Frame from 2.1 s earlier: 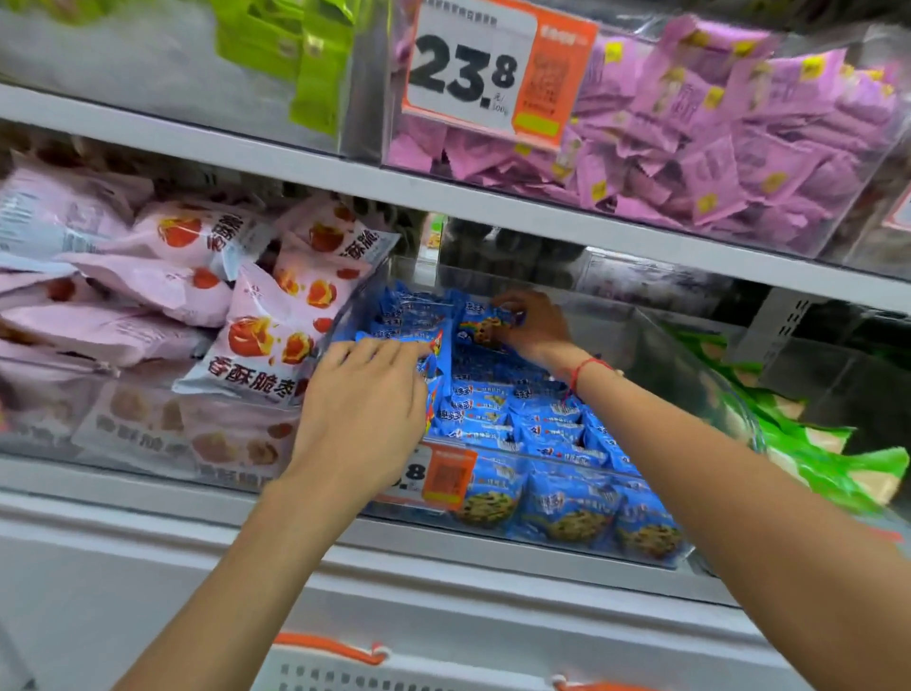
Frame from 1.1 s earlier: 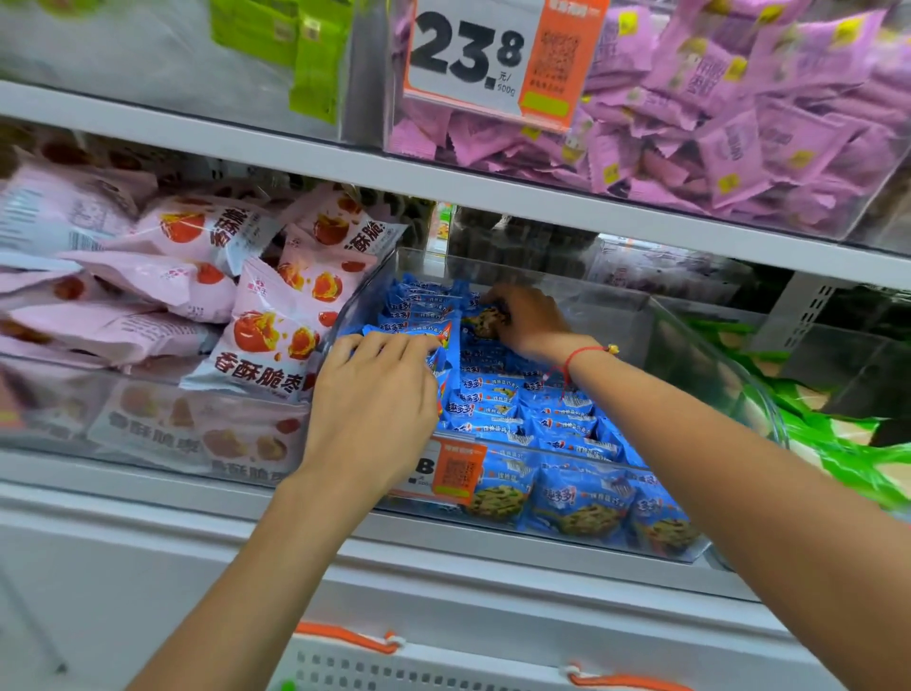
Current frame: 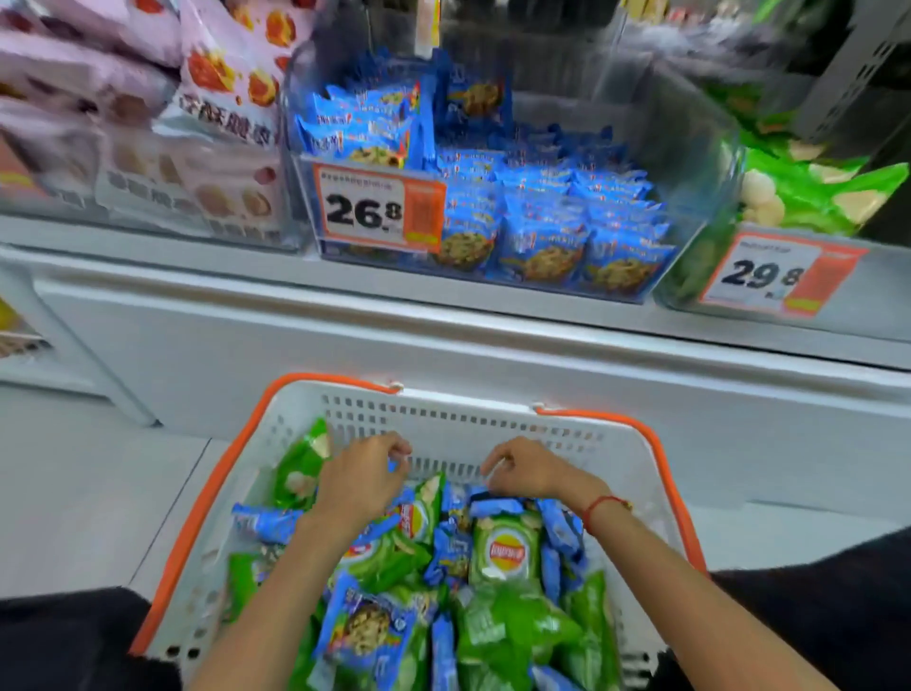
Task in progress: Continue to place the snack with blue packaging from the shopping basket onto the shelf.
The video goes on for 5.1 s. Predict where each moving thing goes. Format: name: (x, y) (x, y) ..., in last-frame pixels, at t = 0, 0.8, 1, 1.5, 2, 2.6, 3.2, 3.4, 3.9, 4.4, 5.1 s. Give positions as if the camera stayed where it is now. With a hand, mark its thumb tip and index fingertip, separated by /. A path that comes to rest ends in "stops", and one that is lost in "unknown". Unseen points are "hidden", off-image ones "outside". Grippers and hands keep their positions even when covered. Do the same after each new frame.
blue cookie packet: hidden (410, 495) (429, 452) (437, 334) (514, 102) (473, 108) stops
blue cookie packet: hidden hidden hidden (377, 486) (377, 486) (377, 486) (377, 486) (377, 486) (377, 486) (377, 486) (395, 500)
left hand: (406, 457)/(412, 448) (395, 499)/(399, 476) (410, 436)/(387, 408) (414, 315)/(426, 300) (392, 86)/(410, 63) (377, 115)/(388, 121) (377, 113)/(388, 120) (379, 114)/(389, 122) (391, 81)/(399, 57) (382, 403)/(395, 399) (398, 523)/(402, 531)
right hand: (489, 485)/(483, 477) (411, 491)/(411, 500) (439, 452)/(432, 454) (451, 340)/(473, 284) (520, 110)/(528, 56) (471, 113)/(472, 56) (469, 104)/(457, 57) (488, 115)/(460, 74) (491, 133)/(477, 103) (472, 412)/(456, 401) (410, 494)/(419, 492)

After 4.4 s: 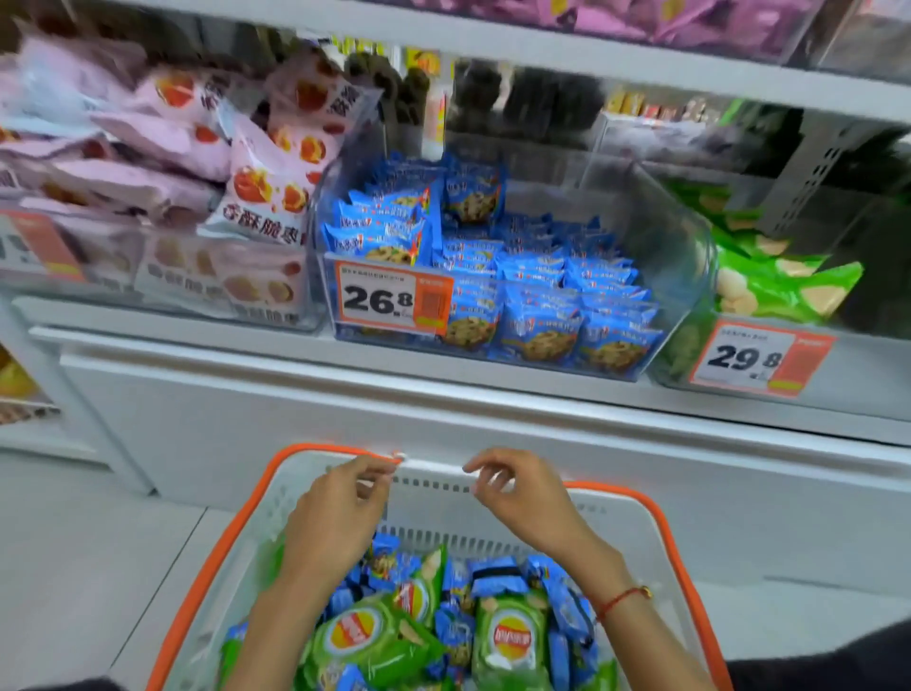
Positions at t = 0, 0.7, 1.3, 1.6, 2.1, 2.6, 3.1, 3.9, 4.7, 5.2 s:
blue cookie packet: (384, 567) (396, 578) (413, 552) (429, 470) (489, 250) (476, 206) stops
left hand: (388, 477)/(401, 473) (399, 604)/(402, 613) (407, 544)/(392, 544) (420, 466)/(415, 458) (411, 229)/(424, 229) (410, 224)/(416, 210) (407, 223)/(415, 212) (414, 221)/(416, 207) (401, 497)/(407, 463) (364, 599)/(343, 582)
right hand: (476, 486)/(460, 475) (411, 571)/(420, 568) (428, 586)/(415, 525) (430, 474)/(430, 422) (483, 256)/(503, 182) (470, 223)/(472, 191) (462, 202)/(457, 180) (480, 221)/(455, 184) (466, 510)/(451, 498) (396, 582)/(392, 570)

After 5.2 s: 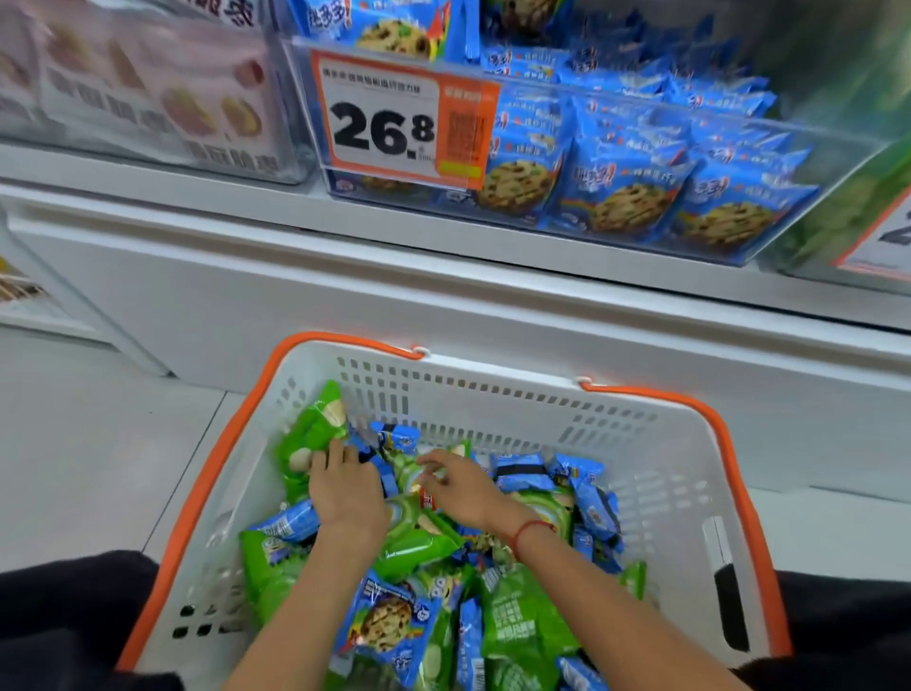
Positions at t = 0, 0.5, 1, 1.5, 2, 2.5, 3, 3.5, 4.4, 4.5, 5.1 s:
blue cookie packet: (370, 462) (387, 492) (484, 422) (470, 342) (497, 180) outside outside outside (521, 7) stops
left hand: (386, 488)/(364, 470) (388, 493)/(390, 473) (430, 457)/(465, 394) (460, 322)/(463, 342) (486, 213)/(506, 206) outside outside (386, 4)/outside (416, 82)/(413, 22) (433, 198)/(432, 165) (450, 505)/(451, 500)
right hand: (419, 473)/(415, 460) (399, 506)/(409, 498) (491, 406)/(495, 399) (523, 285)/(500, 334) (538, 203)/(553, 168) outside outside (512, 13)/outside (527, 203)/(533, 141) (512, 299)/(508, 245) (535, 493)/(526, 449)

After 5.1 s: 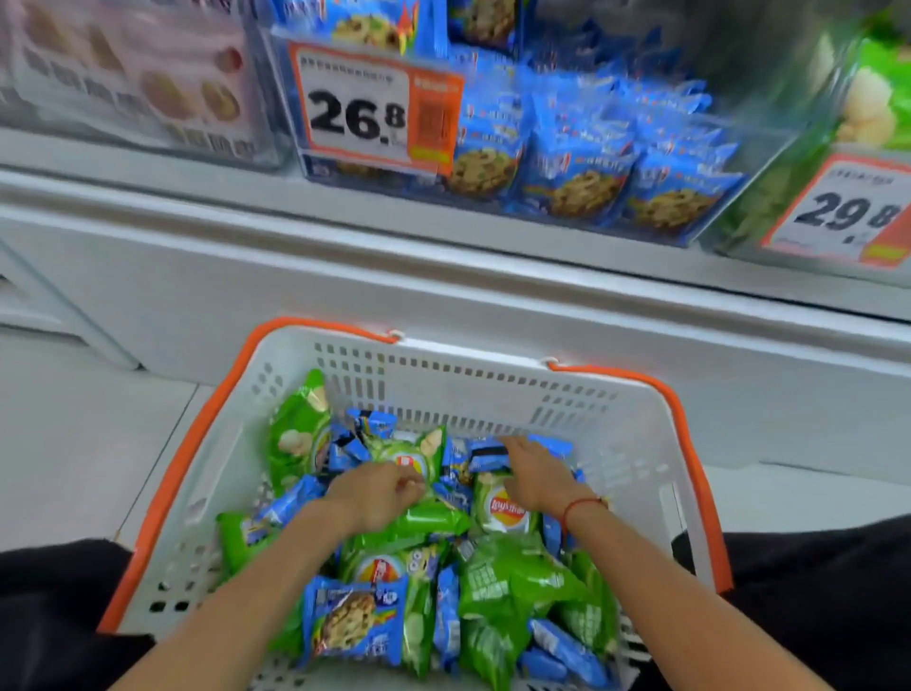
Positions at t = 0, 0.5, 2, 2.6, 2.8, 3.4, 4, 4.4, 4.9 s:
blue cookie packet: (488, 454) (485, 459) (567, 151) outside outside (485, 11) outside stops
left hand: (426, 485)/(427, 482) (428, 487)/(430, 488) (494, 118)/(498, 144) outside outside/(367, 13) (362, 3)/(365, 17) outside (429, 163)/(433, 147) (420, 452)/(424, 431)
right hand: (507, 474)/(499, 434) (495, 464)/(494, 450) (553, 140)/(549, 99) outside outside outside outside (499, 230)/(497, 225) (511, 469)/(497, 467)

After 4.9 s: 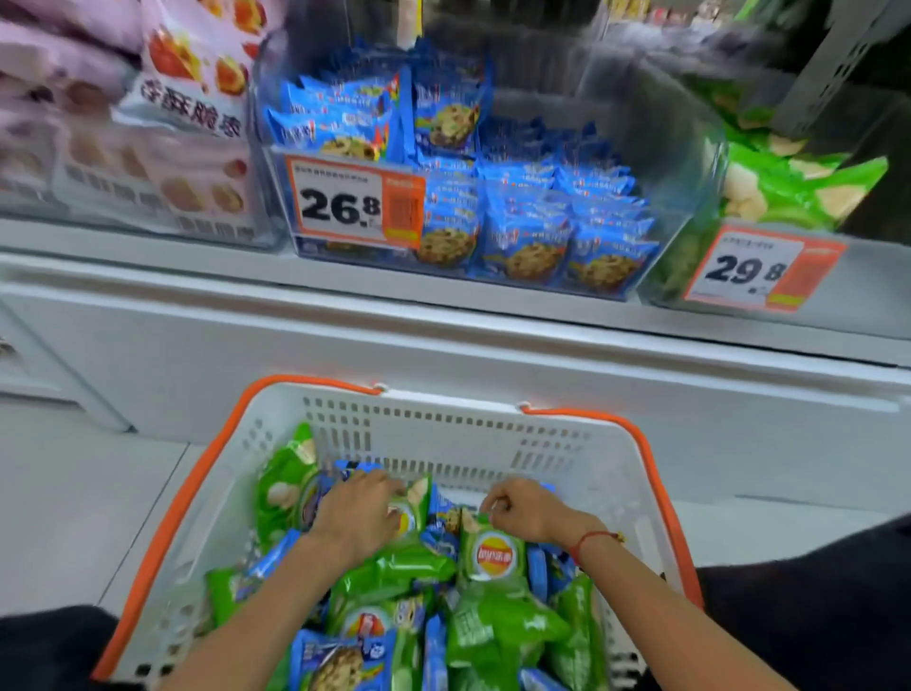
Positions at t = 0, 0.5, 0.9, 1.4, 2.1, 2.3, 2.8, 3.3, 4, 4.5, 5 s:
blue cookie packet: (444, 513) (444, 513) (440, 503) (451, 410) (460, 67) (449, 126) (435, 130) (442, 128) stops
left hand: (405, 499)/(409, 478) (411, 531)/(395, 547) (401, 544)/(401, 520) (416, 381)/(424, 397) (336, 122)/(354, 116) (336, 137)/(350, 128) (336, 134)/(350, 133) (341, 130)/(354, 109) (409, 379)/(417, 349) (405, 525)/(402, 507) (401, 545)/(395, 554)
right hand: (494, 511)/(481, 511) (445, 529)/(443, 488) (439, 507)/(442, 488) (463, 409)/(451, 387) (471, 79)/(473, 30) (450, 129)/(446, 100) (433, 126)/(431, 95) (455, 130)/(435, 92) (426, 382)/(412, 387) (459, 497)/(448, 490) (447, 581)/(444, 561)

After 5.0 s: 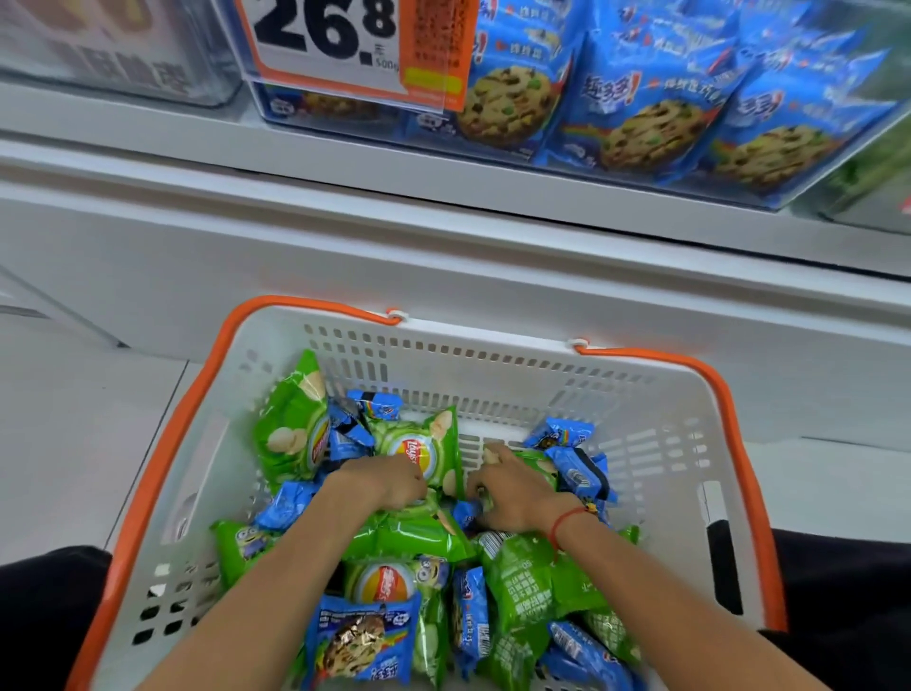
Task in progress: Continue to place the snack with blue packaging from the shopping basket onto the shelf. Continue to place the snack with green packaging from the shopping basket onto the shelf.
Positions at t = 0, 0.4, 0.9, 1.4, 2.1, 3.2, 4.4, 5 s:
blue cookie packet: (465, 513) (478, 464) (553, 273) outside outside outside stops
green Lay's chip bag: (538, 577) (538, 577) (538, 577) (538, 577) (538, 577) (538, 577) (597, 455) (535, 415)
left hand: (424, 483)/(417, 489) (421, 462)/(441, 427) (547, 244)/(502, 250) outside outside (441, 393)/(442, 375) (462, 318)/(458, 323) (497, 342)/(465, 366)
right hand: (472, 519)/(469, 496) (477, 451)/(484, 439) (544, 238)/(522, 226) outside outside (502, 438)/(501, 421) (619, 385)/(532, 372) (639, 292)/(541, 360)

